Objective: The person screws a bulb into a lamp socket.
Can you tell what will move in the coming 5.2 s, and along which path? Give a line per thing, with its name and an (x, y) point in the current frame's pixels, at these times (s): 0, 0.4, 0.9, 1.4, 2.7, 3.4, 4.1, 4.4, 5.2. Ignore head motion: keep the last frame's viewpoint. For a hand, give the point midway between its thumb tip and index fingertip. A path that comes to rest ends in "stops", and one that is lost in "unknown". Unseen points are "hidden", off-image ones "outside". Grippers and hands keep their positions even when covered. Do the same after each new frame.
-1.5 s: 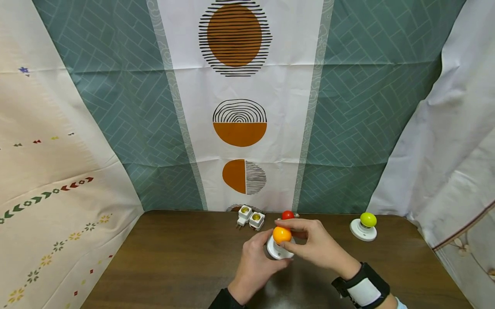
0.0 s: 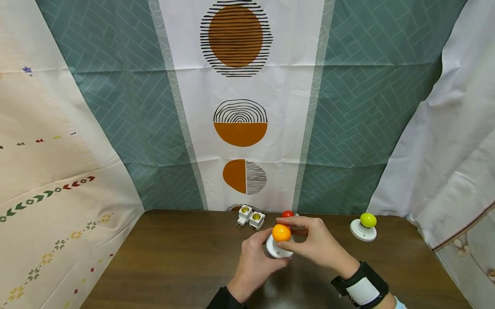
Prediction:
orange bulb: (282, 233) (282, 234) (281, 234) (281, 233) (282, 231) (273, 227) (276, 229) (276, 232) (288, 229)
round white lamp socket: (278, 247) (279, 249) (278, 247) (279, 247) (280, 245) (274, 240) (277, 241) (277, 245) (287, 241)
right hand: (276, 234) (277, 235) (276, 235) (275, 234) (276, 232) (285, 233) (280, 240) (277, 245) (286, 242)

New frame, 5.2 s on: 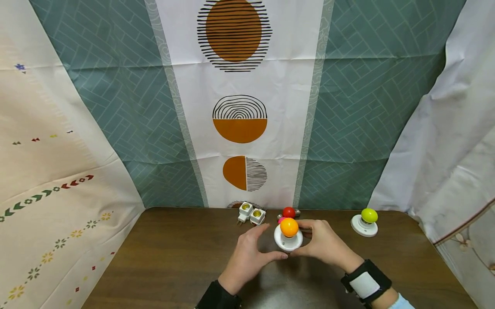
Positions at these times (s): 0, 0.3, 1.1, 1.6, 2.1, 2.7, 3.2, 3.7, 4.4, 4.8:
orange bulb: (288, 227) (304, 217) (331, 212) (334, 210) (337, 213) (341, 217) stops
round white lamp socket: (288, 239) (304, 229) (331, 225) (334, 223) (336, 225) stops
left hand: (274, 239) (263, 232) (259, 236) (261, 237) (260, 239) (260, 241) (259, 241) (256, 238) (244, 229) (235, 214)
right hand: (288, 239) (304, 230) (330, 226) (333, 226) (335, 230) (337, 233) (338, 228) (332, 214) (299, 231) (297, 232)

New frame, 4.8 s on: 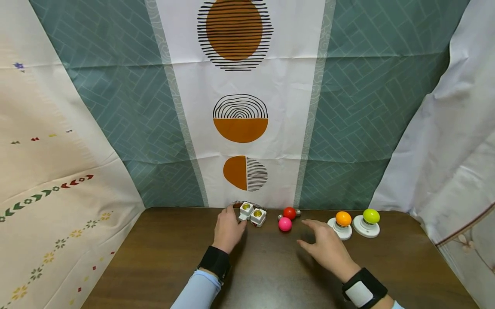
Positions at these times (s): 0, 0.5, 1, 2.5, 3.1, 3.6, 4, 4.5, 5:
pink bulb: (285, 224) (285, 224) (285, 224) (285, 224) (284, 225) (289, 232) (296, 238) (299, 232) (302, 217)
square white plug-in socket: (246, 210) (246, 210) (245, 210) (267, 230) (271, 235) stops
left hand: (236, 214) (241, 217) (241, 218) (262, 240) (265, 245) stops
right hand: (298, 232) (295, 231) (292, 232) (285, 223) (279, 230) (283, 235) (290, 239) (294, 234) (295, 218)

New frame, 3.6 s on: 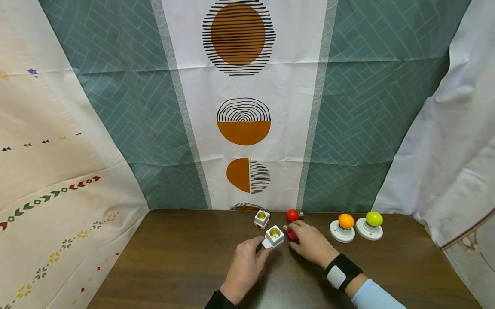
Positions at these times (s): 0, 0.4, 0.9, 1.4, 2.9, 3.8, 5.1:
pink bulb: (292, 233) (298, 240) (302, 234) (305, 218) (288, 227) (283, 230) (282, 231)
left hand: (268, 247) (269, 247) (270, 246) (270, 246) (275, 246) stops
right hand: (286, 237) (293, 241) (297, 236) (298, 220) (278, 233) (275, 234) (275, 235)

